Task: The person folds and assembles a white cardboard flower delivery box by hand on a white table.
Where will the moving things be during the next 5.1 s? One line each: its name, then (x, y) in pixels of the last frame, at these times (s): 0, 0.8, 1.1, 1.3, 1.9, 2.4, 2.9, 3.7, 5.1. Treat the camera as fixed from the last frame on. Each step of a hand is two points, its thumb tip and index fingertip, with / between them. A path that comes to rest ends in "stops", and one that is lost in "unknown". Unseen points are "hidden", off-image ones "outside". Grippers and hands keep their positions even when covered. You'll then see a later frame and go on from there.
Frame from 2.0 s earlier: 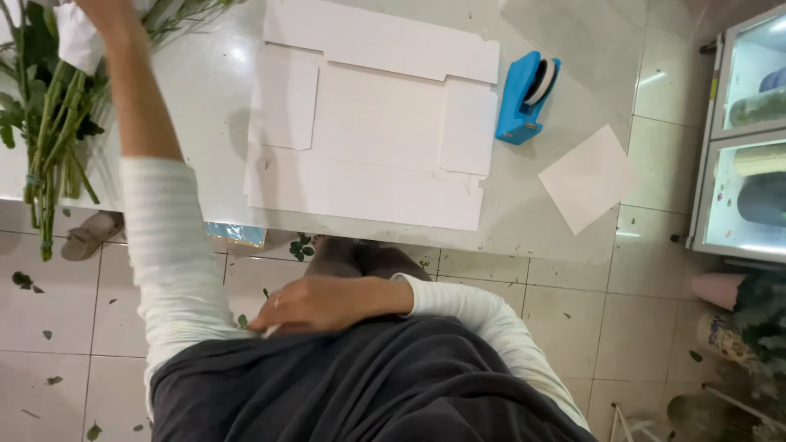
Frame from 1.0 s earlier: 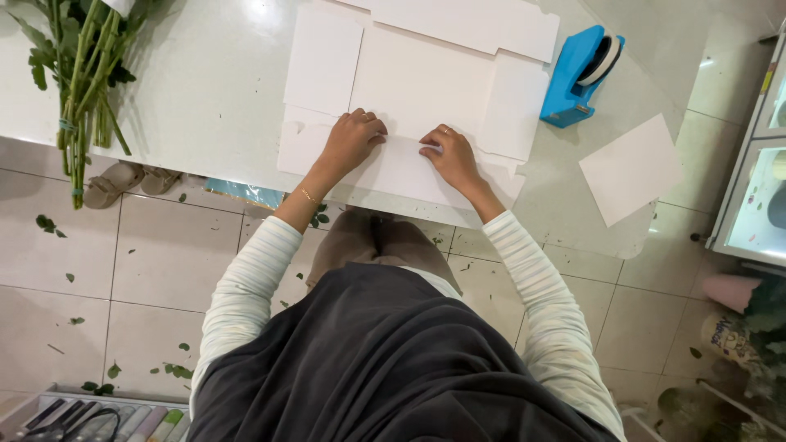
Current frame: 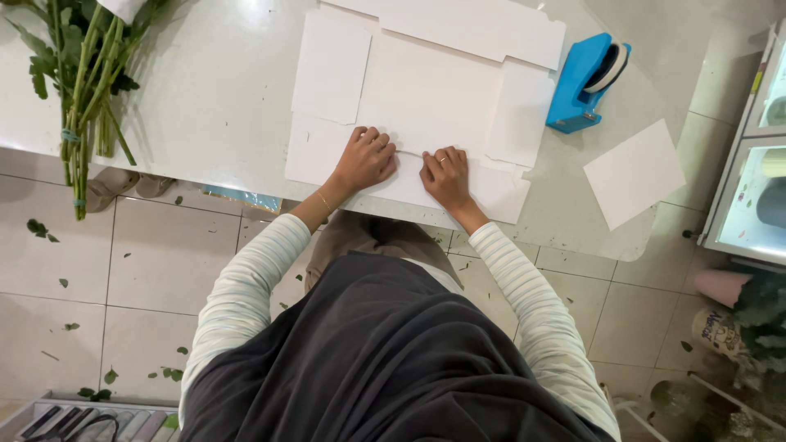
white cardboard box blank: (425, 107) (424, 103) (422, 101) (423, 97) (426, 99) (427, 96) (429, 95) (432, 92) (437, 93)
left hand: (392, 155)/(388, 153) (390, 177)/(390, 144) (391, 178)/(378, 140) (391, 180)/(376, 141) (419, 176)/(415, 146) (425, 182)/(415, 147) (425, 181)/(415, 147) (423, 178)/(416, 146) (426, 183)/(429, 151)
right hand: (426, 157)/(424, 157) (424, 162)/(411, 155) (424, 161)/(411, 155) (424, 160)/(411, 155) (423, 162)/(412, 157) (448, 171)/(439, 153) (448, 173)/(440, 160) (461, 179)/(449, 166) (429, 182)/(438, 155)

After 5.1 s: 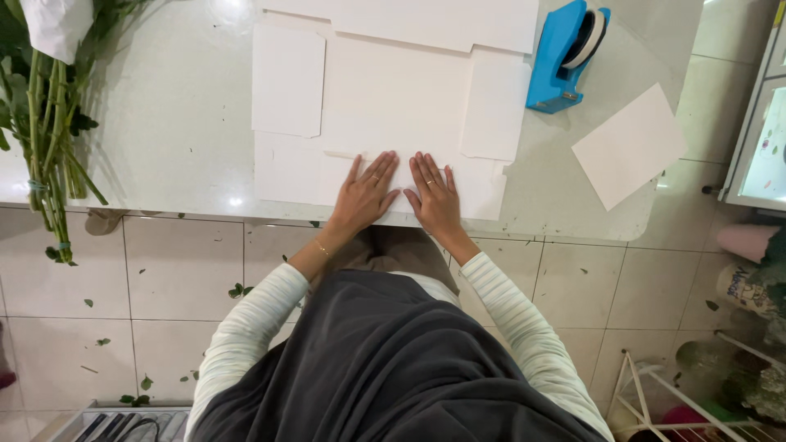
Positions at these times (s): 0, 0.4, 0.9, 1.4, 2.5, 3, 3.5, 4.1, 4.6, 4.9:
white cardboard box blank: (393, 101) (392, 98) (392, 100) (391, 101) (390, 99) (373, 104) (372, 104) (373, 101) (374, 98) (375, 94)
left hand: (402, 189)/(400, 156) (356, 185)/(353, 154) (342, 186)/(339, 155) (342, 186)/(339, 156) (330, 112)/(314, 80) (328, 117)/(316, 89) (425, 111)/(441, 99) (462, 100)/(462, 80) (454, 98)/(466, 96) (465, 97)/(466, 96)
right hand: (404, 186)/(410, 158) (404, 186)/(410, 157) (381, 181)/(387, 152) (420, 189)/(421, 164) (464, 133)/(491, 120) (442, 133)/(477, 117) (459, 131)/(479, 109) (442, 127)/(475, 114) (457, 121)/(463, 123) (463, 121)/(467, 125)

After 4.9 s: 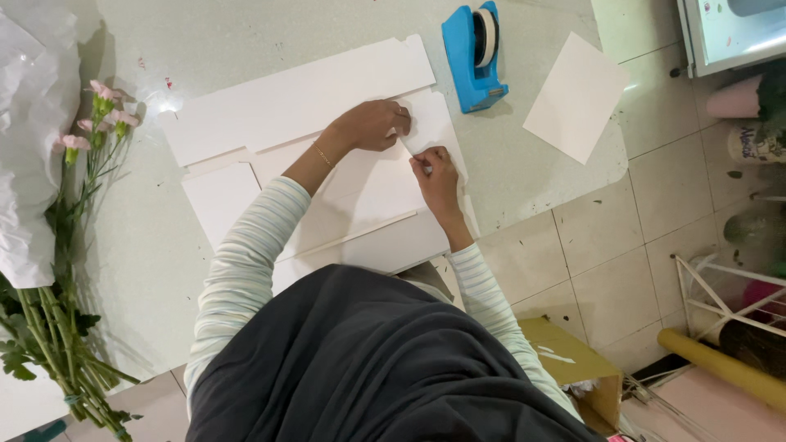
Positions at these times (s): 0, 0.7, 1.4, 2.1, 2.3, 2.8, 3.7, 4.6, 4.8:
white cardboard box blank: (324, 176) (327, 175) (325, 172) (329, 172) (327, 171) (327, 192) (315, 199) stops
left hand: (404, 138)/(405, 136) (406, 141)/(421, 94) (398, 121)/(406, 90) (399, 122)/(402, 92) (398, 124)/(403, 94) (240, 169)/(230, 164) (265, 219)/(236, 224) (247, 224)/(230, 211) (245, 224)/(230, 212)
right hand: (412, 161)/(418, 162) (410, 157)/(425, 151) (399, 121)/(427, 117) (422, 188)/(448, 185) (425, 192)/(451, 187) (417, 191)/(430, 178) (260, 204)/(248, 180) (232, 202)/(201, 170) (224, 179)/(231, 152)

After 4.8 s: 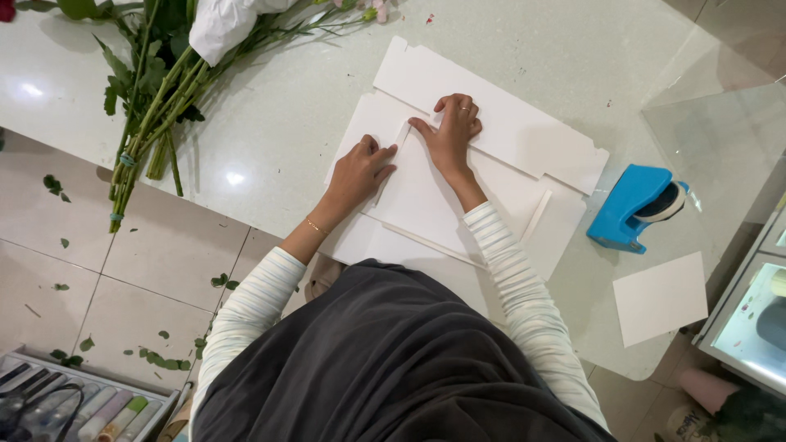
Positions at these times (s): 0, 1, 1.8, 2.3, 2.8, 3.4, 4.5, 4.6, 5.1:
white cardboard box blank: (456, 203) (460, 199) (462, 198) (459, 187) stops
left hand: (390, 169)/(391, 152) (400, 147)/(391, 116) (400, 148)/(391, 117) (439, 148)/(453, 131) (462, 142)/(464, 126) (466, 126)/(474, 106) (496, 149)/(524, 87) (497, 148)/(524, 85) (484, 185)/(494, 140)
right hand: (407, 123)/(436, 112) (394, 162)/(420, 153) (375, 198)/(395, 186) (483, 156)/(496, 143) (491, 146)/(495, 145) (496, 134)/(506, 131) (529, 154)/(547, 129) (529, 155)/(536, 131) (507, 170)/(510, 141)

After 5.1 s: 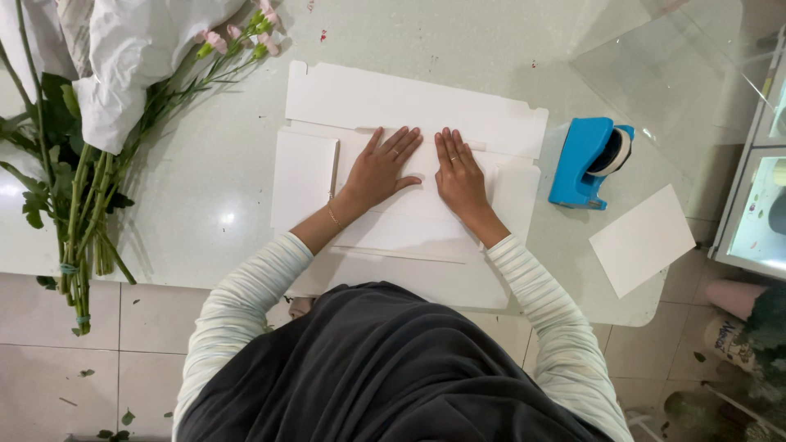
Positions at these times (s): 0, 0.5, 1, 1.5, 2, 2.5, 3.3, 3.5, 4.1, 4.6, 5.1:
white cardboard box blank: (407, 193) (405, 190) (402, 187) (407, 192) (404, 191) (400, 206) (392, 225) (389, 231) (392, 215) (391, 214) (391, 222)
long white cardboard insert sheet: (403, 235) (403, 235) (403, 235) (403, 235) (403, 235) (403, 235) (403, 235) (403, 235) (403, 235) (376, 256) (623, 301)
left hand: (423, 185)/(421, 137) (395, 169)/(378, 129) (382, 155)/(372, 125) (367, 141)/(368, 108) (311, 222)/(304, 219) (265, 261)/(270, 253) (267, 311)/(259, 299) (242, 329)/(261, 330) (335, 308)/(342, 271) (377, 356)/(396, 347) (370, 358)/(391, 342)
right hand: (445, 162)/(436, 134) (446, 163)/(437, 134) (461, 166)/(458, 143) (506, 151)/(503, 139) (471, 239)/(490, 236) (433, 274)/(445, 252) (422, 332)/(428, 328) (414, 364)/(423, 353) (427, 302)/(430, 284) (404, 263)/(408, 232) (634, 346)/(667, 334)

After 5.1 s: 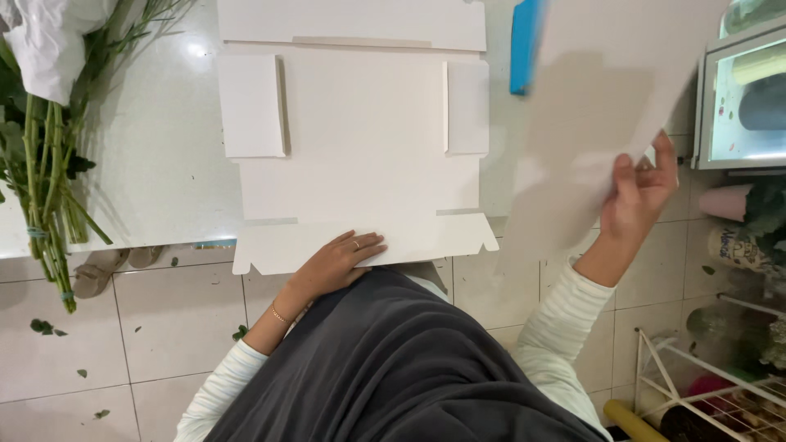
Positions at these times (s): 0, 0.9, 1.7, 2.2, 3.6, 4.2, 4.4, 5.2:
white cardboard box blank: (359, 120) (358, 118) (339, 115) (339, 124) (368, 139) (357, 128) (355, 130) (350, 135)
left hand: (369, 268)/(386, 245) (301, 128)/(235, 84) (140, 127)/(117, 111) (318, 107)/(318, 81) (345, 60)/(328, 40) (345, 58)/(332, 19) (349, 62)/(332, 24) (354, 58)/(329, 38)
right hand: (616, 154)/(645, 134) (429, 129)/(476, 94) (522, 126)/(544, 102) (362, 68)/(333, 30) (374, 36)/(358, 18) (369, 2)/outside (368, 25)/(338, 0) (373, 52)/(344, 23)

